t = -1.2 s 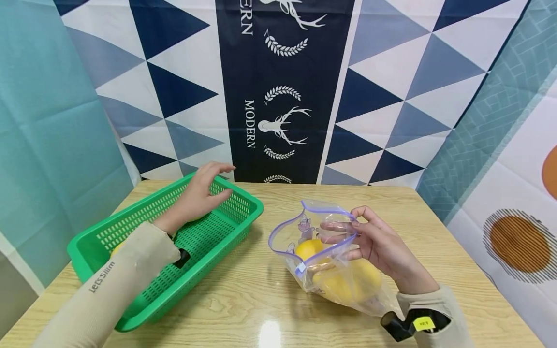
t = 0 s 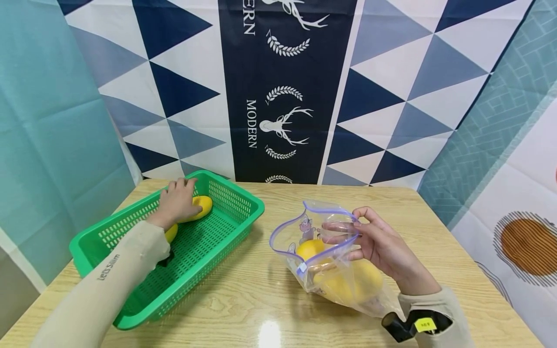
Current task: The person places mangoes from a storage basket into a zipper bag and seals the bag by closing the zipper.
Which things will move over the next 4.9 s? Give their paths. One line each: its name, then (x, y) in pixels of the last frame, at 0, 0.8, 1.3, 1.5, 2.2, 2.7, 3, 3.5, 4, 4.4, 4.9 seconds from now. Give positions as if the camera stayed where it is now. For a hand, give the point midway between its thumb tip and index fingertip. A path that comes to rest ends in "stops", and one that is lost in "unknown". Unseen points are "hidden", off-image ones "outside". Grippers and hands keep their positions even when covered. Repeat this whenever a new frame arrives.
small orange-yellow mango: (194, 209) (194, 208) (195, 209) (197, 206) (202, 205) (201, 205) (201, 200) (202, 186) (213, 181) (223, 182) (238, 193)
left hand: (207, 192) (202, 208) (202, 207) (203, 203) (208, 201) (208, 201) (207, 196) (206, 183) (215, 179) (224, 182) (238, 192)

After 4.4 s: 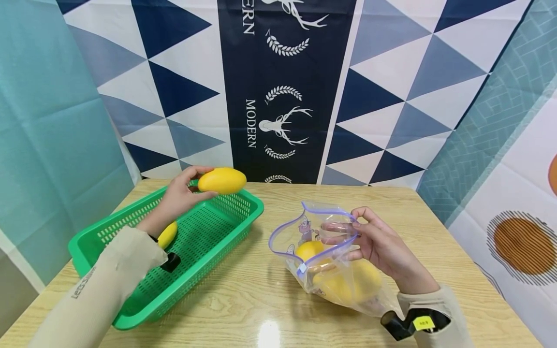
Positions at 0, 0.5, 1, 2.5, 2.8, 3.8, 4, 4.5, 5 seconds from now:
small orange-yellow mango: (222, 181) (238, 192) (256, 209) (303, 248) (310, 252) (324, 258) (326, 261) stops
left hand: (223, 181) (237, 192) (255, 209) (310, 247) (316, 249) (316, 252) (317, 252) (314, 243) (300, 231)

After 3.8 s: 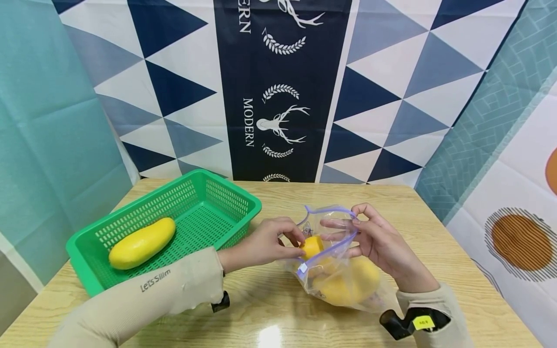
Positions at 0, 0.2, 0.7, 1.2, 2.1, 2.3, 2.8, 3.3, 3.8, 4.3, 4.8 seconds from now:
large yellow mango: (142, 244) (142, 244) (142, 244) (142, 244) (142, 244) (142, 244) (142, 244) (142, 244) (142, 241) (144, 241) (157, 229)
left hand: (313, 250) (314, 250) (311, 241) (296, 228) (231, 218) (217, 216) (186, 209) (174, 212) (173, 227) (164, 239) (177, 230)

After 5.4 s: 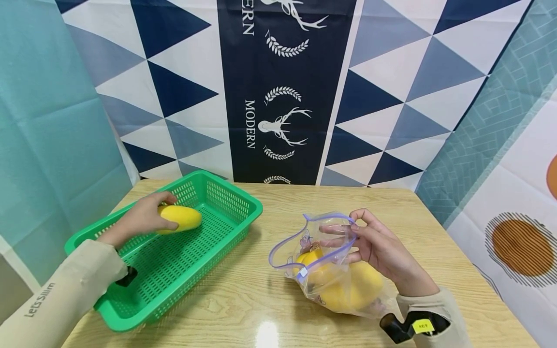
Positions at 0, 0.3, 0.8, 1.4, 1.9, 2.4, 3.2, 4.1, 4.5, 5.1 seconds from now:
clear zipper bag with purple seal: (334, 266) (334, 266) (335, 266) (336, 267) (336, 267) (338, 268) (342, 271) stops
small orange-yellow mango: (325, 265) (325, 265) (325, 265) (325, 265) (325, 265) (325, 265) (339, 273) (345, 276) (350, 277) (351, 279)
large yellow mango: (177, 219) (185, 219) (198, 207) (225, 212) (246, 224) (271, 238) (291, 239) (305, 239) (312, 240) (314, 243)
small orange-yellow mango: (305, 263) (305, 263) (305, 263) (305, 263) (305, 263) (311, 269) (321, 278) (320, 279) (322, 281) (324, 284)
large yellow mango: (351, 290) (351, 290) (351, 290) (351, 290) (351, 290) (351, 290) (356, 296) (358, 306) stops
left hand: (188, 213) (193, 211) (199, 199) (220, 204) (240, 215) (265, 228) (284, 230) (316, 230) (320, 231) (322, 236)
right hand: (360, 225) (361, 225) (362, 225) (362, 225) (363, 225) (362, 225) (366, 225) (368, 222) stops

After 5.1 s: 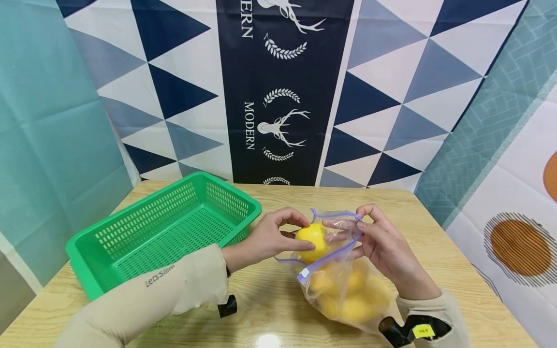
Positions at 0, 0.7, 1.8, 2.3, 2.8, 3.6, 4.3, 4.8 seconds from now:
clear zipper bag with purple seal: (342, 272) (330, 268) (330, 267) (327, 263) (328, 256) (340, 246) (342, 235) (340, 235)
small orange-yellow mango: (347, 276) (331, 273) (330, 275) (329, 273) (332, 269) (340, 255) (341, 243) (338, 242)
large yellow mango: (312, 242) (311, 238) (313, 238) (315, 235) (320, 231) (334, 221) (334, 212) (331, 213)
small orange-yellow mango: (321, 282) (300, 270) (300, 270) (299, 266) (301, 263) (315, 252) (315, 243) (315, 244)
large yellow mango: (355, 304) (343, 303) (342, 305) (337, 301) (327, 298) (332, 288) (331, 276) (328, 275)
left hand: (320, 236) (308, 219) (292, 232) (290, 224) (290, 210) (314, 186) (321, 172) (320, 180)
right hand: (367, 222) (367, 221) (370, 221) (376, 218) (385, 213) (401, 205) stops

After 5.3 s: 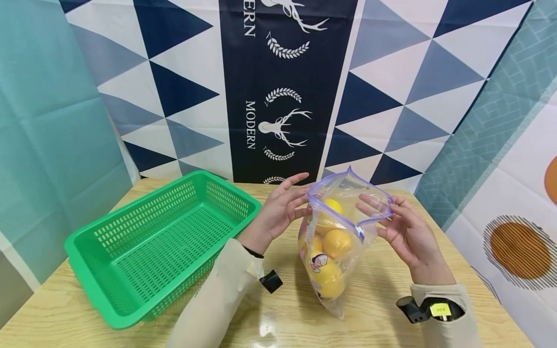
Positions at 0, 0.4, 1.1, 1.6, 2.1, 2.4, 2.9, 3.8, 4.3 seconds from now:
large yellow mango: (327, 276) (327, 276) (329, 279) (329, 281) (330, 282) (329, 282) (328, 283) (328, 283) (311, 269)
left hand: (316, 181) (320, 194) (361, 248) (357, 245) (357, 248) (357, 249) (359, 251) (354, 249) (331, 228)
right hand: (399, 204) (399, 204) (399, 203) (395, 204) (403, 204) (414, 191) (374, 162) (351, 176) (363, 181)

